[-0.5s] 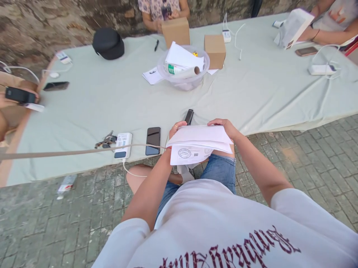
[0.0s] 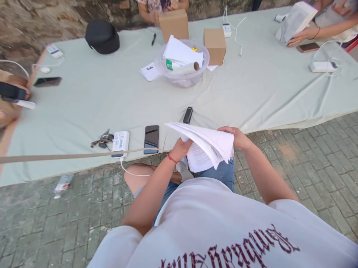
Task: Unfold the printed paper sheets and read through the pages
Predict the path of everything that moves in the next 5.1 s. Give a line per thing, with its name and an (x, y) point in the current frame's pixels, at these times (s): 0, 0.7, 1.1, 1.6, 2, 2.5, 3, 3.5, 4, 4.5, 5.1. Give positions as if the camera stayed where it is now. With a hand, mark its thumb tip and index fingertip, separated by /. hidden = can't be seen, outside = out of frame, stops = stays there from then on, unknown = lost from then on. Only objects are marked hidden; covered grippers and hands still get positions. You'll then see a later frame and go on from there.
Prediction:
stack of printed paper sheets: (205, 145) (210, 148) (216, 151) (218, 157) (219, 158) (221, 156) (220, 157) stops
right hand: (219, 138)/(217, 132) (224, 147)/(223, 150) (223, 127)/(221, 118) (214, 127)/(211, 126) (203, 137)/(197, 135) (209, 127)/(205, 122) (210, 126)/(206, 126) (212, 126)/(212, 128) (209, 125)/(205, 128) (204, 128)/(200, 120) (209, 125)/(207, 127)

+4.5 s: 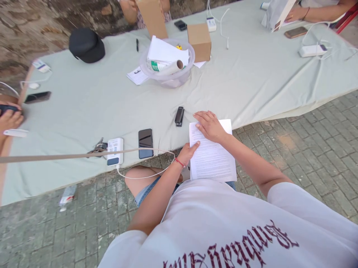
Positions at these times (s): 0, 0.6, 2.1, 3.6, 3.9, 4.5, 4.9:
stack of printed paper sheets: (212, 151) (212, 152) (212, 153) (202, 146) stops
left hand: (201, 141)/(203, 143) (201, 141)/(202, 143) (200, 143)/(202, 144) (184, 140)/(185, 144) (186, 140)/(187, 142) (189, 146)/(190, 146) (189, 144)/(190, 144)
right hand: (195, 126)/(191, 119) (200, 123)/(199, 125) (199, 124)/(196, 127) (217, 142)/(218, 147) (219, 141)/(218, 145) (220, 143)/(218, 146) (220, 141)/(217, 141)

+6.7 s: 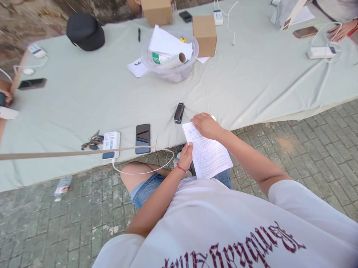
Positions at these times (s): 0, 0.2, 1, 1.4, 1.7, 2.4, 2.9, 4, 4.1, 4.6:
stack of printed paper sheets: (208, 147) (207, 147) (206, 148) (207, 149) (206, 149) (205, 147) (202, 149) (198, 145) (200, 145) (202, 148)
right hand: (194, 124)/(191, 126) (193, 123)/(191, 126) (189, 123)/(191, 128) (186, 125)/(187, 130) (185, 125)/(188, 130) (190, 120)/(192, 124) (188, 120)/(186, 121) (206, 145)/(202, 146) (205, 145)/(202, 145) (181, 111)/(187, 109)

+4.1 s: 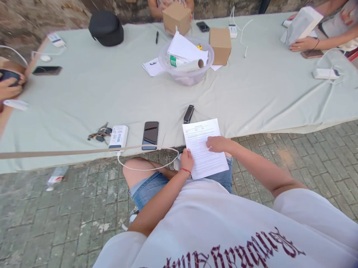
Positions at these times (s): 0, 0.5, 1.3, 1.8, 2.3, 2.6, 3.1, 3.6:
right hand: (210, 149)/(207, 148) (191, 113)/(196, 111) (189, 115)/(191, 110) (190, 116)/(192, 117) (191, 116)/(193, 114) (196, 121)/(189, 120) (195, 128)/(188, 123) (197, 130)/(191, 122)

